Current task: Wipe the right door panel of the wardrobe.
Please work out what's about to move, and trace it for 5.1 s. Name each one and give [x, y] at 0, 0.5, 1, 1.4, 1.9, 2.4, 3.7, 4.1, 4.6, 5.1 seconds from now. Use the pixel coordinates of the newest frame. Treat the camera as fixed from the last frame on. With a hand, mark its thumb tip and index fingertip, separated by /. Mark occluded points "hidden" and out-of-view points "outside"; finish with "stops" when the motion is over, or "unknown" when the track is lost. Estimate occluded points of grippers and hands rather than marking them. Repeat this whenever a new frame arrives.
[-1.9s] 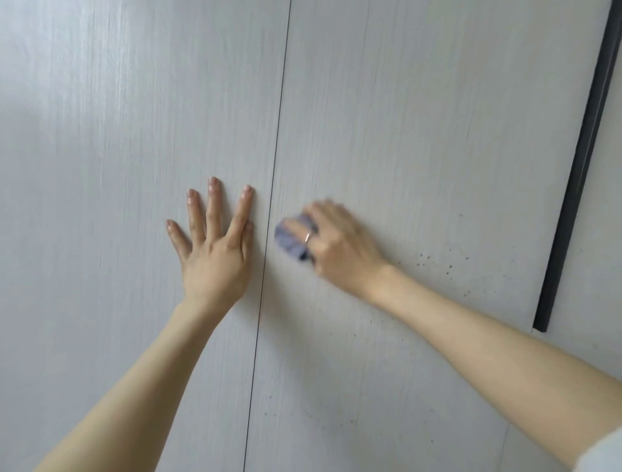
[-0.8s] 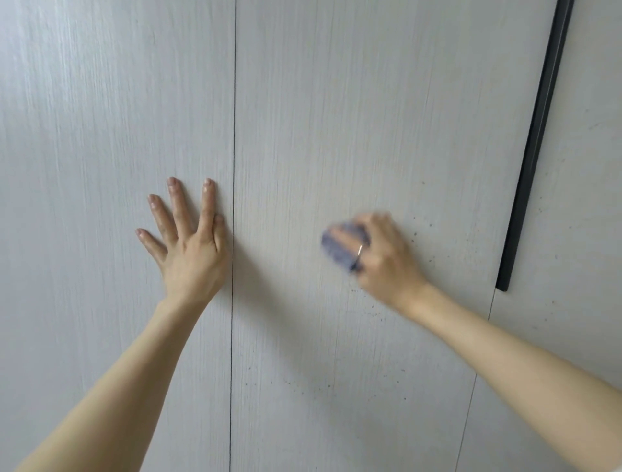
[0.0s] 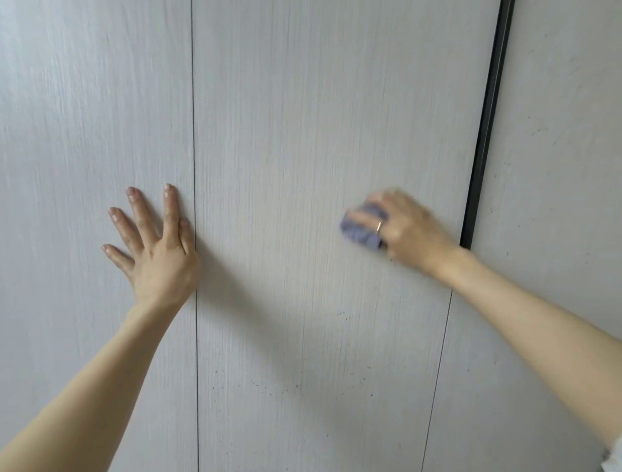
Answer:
purple-gray cleaning cloth: [363, 227] [374, 242] [373, 296] [425, 165] [441, 182] [428, 300] [374, 322] [370, 297] [338, 319] [309, 350]
left hand: [180, 222]/[168, 186] [183, 222]/[168, 187] [182, 222]/[169, 187] [182, 224]/[168, 189] [184, 229]/[168, 194] [188, 256]/[174, 221] [188, 300]/[179, 265] [189, 301]/[180, 266] [188, 302]/[180, 268] [184, 318]/[179, 281]
right hand: [369, 219]/[352, 208] [369, 244]/[364, 231] [383, 294]/[366, 282] [440, 176]/[424, 157] [461, 188]/[447, 174] [437, 295]/[427, 292] [376, 330]/[365, 303] [376, 310]/[360, 280] [347, 321]/[327, 303] [313, 344]/[299, 333]

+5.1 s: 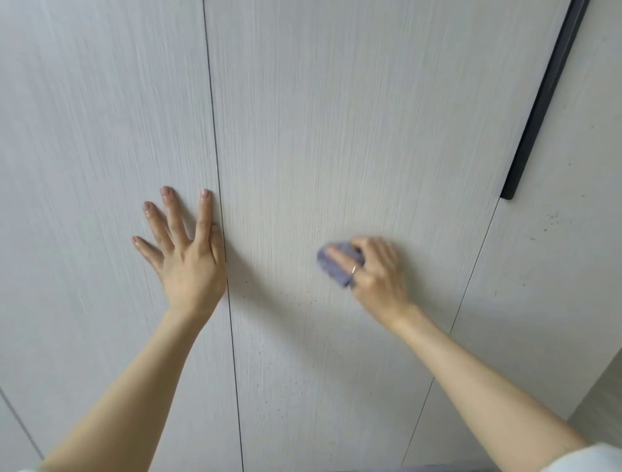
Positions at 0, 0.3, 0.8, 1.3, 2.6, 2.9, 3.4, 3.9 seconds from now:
purple-gray cleaning cloth: [339, 263] [302, 319] [277, 308] [244, 250] [242, 365] [250, 337] [277, 360] [310, 335]
left hand: [209, 229]/[201, 190] [209, 230]/[202, 192] [206, 239]/[197, 202] [204, 253]/[197, 219] [200, 298]/[193, 269] [204, 325]/[196, 295] [205, 331]/[189, 304] [211, 335]/[190, 308]
right hand: [343, 257]/[329, 246] [307, 298]/[291, 295] [285, 290]/[267, 283] [251, 234]/[237, 228] [238, 354]/[241, 353] [257, 321]/[246, 319] [283, 346]/[270, 343] [323, 323]/[302, 316]

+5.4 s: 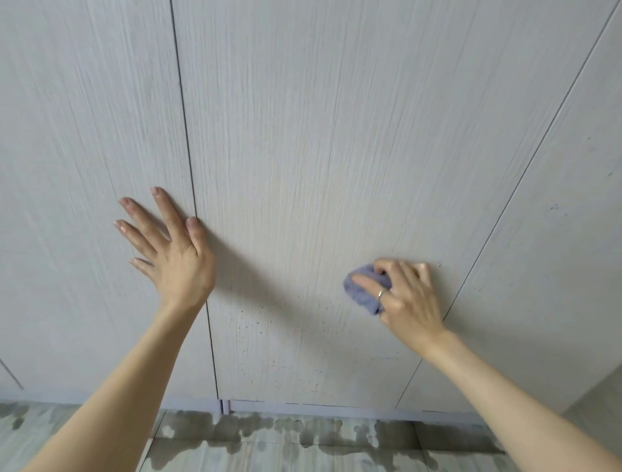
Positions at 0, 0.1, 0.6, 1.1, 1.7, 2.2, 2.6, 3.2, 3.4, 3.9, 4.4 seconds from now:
purple-gray cleaning cloth: [366, 288] [397, 236] [433, 244] [447, 268] [403, 339] [367, 348] [365, 288] [315, 321] [304, 333] [264, 325] [234, 286]
left hand: [187, 218]/[150, 187] [187, 219]/[151, 187] [188, 221]/[152, 192] [190, 222]/[154, 193] [186, 266]/[159, 234] [192, 291]/[166, 263] [191, 291]/[164, 265] [191, 292]/[163, 266] [191, 291]/[163, 265] [192, 291]/[163, 269] [193, 307]/[157, 292]
right hand: [381, 285]/[359, 265] [410, 243]/[398, 212] [443, 248]/[434, 224] [456, 287]/[451, 250] [414, 356]/[401, 329] [376, 358]/[362, 338] [371, 291]/[364, 273] [325, 325]/[310, 310] [317, 334]/[300, 324] [274, 324]/[261, 314] [244, 285]/[228, 273]

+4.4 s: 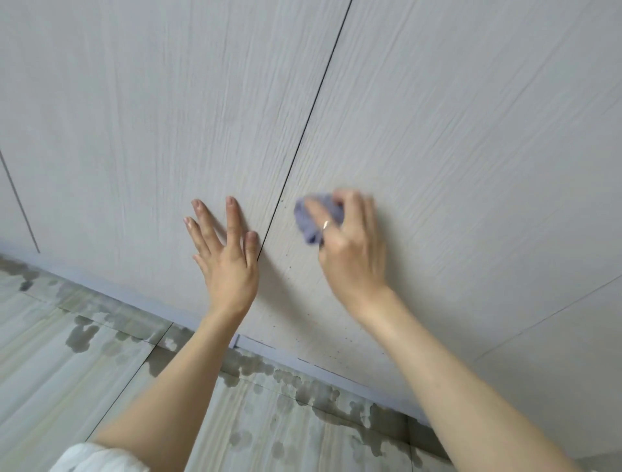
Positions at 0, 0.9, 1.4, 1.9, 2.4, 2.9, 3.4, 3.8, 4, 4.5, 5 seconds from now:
purple-gray cleaning cloth: [317, 218] [276, 296] [305, 244] [331, 315] [342, 389] [351, 360] [391, 354] [426, 340] [415, 363] [457, 354] [412, 387]
left hand: [251, 228]/[219, 198] [246, 235]/[220, 203] [247, 239]/[219, 210] [247, 240]/[219, 210] [244, 242]/[217, 213] [244, 240]/[214, 215] stops
right hand: [332, 220]/[312, 201] [288, 283]/[277, 281] [320, 240]/[299, 224] [345, 308]/[332, 301] [337, 386]/[341, 383] [343, 353]/[347, 349] [381, 351]/[389, 345] [417, 333]/[425, 330] [406, 364]/[417, 358] [454, 350]/[462, 350] [406, 381]/[404, 373]

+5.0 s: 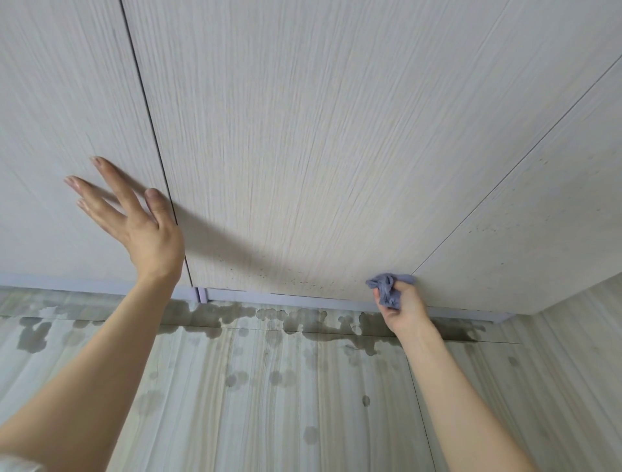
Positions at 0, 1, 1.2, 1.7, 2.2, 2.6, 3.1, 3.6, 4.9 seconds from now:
purple-gray cleaning cloth: [389, 288] [357, 274] [346, 297] [328, 280] [303, 270] [275, 302] [253, 285] [226, 246] [203, 297]
left hand: [146, 184]/[98, 163] [145, 188]/[99, 171] [147, 189]/[99, 172] [145, 188]/[100, 171] [145, 189]/[98, 170] [146, 190]/[99, 171] [148, 190]/[102, 171] [152, 191]/[103, 168] [149, 205]/[105, 172]
right hand: [382, 284]/[379, 277] [348, 270]/[350, 264] [338, 297]/[335, 288] [319, 279]/[320, 272] [293, 266]/[295, 262] [273, 306]/[276, 295] [247, 278]/[248, 277] [215, 241]/[221, 237] [200, 300]/[207, 289]

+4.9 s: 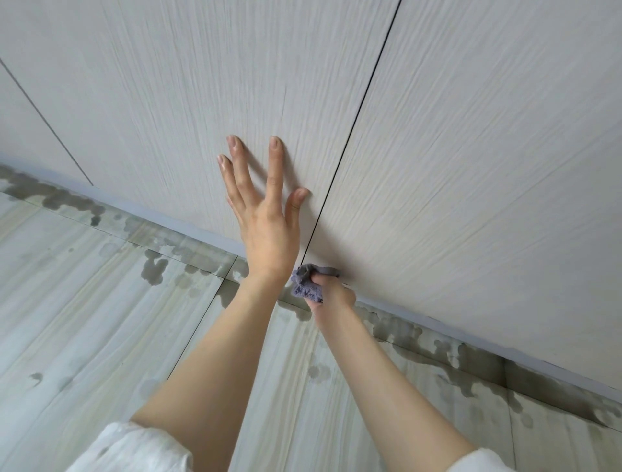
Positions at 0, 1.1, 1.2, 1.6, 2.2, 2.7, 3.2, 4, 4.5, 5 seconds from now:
purple-gray cleaning cloth: [310, 281] [432, 330] [453, 340] [501, 359] [379, 355] [298, 276] [315, 87] [253, 227] [229, 220] [247, 146]
left hand: [302, 177]/[278, 132] [294, 193]/[270, 151] [294, 194]/[268, 153] [299, 195]/[271, 156] [265, 246]/[258, 221] [291, 258]/[302, 258] [178, 187]/[190, 184] [128, 218]/[135, 208] [123, 224]/[124, 215] [124, 173]/[125, 158]
right hand: [306, 283]/[316, 274] [423, 321]/[424, 321] [460, 340]/[445, 330] [485, 356]/[502, 351] [380, 346]/[376, 347] [286, 273]/[302, 254] [353, 70]/[299, 49] [263, 221]/[260, 220] [240, 215]/[242, 217] [269, 126]/[248, 136]

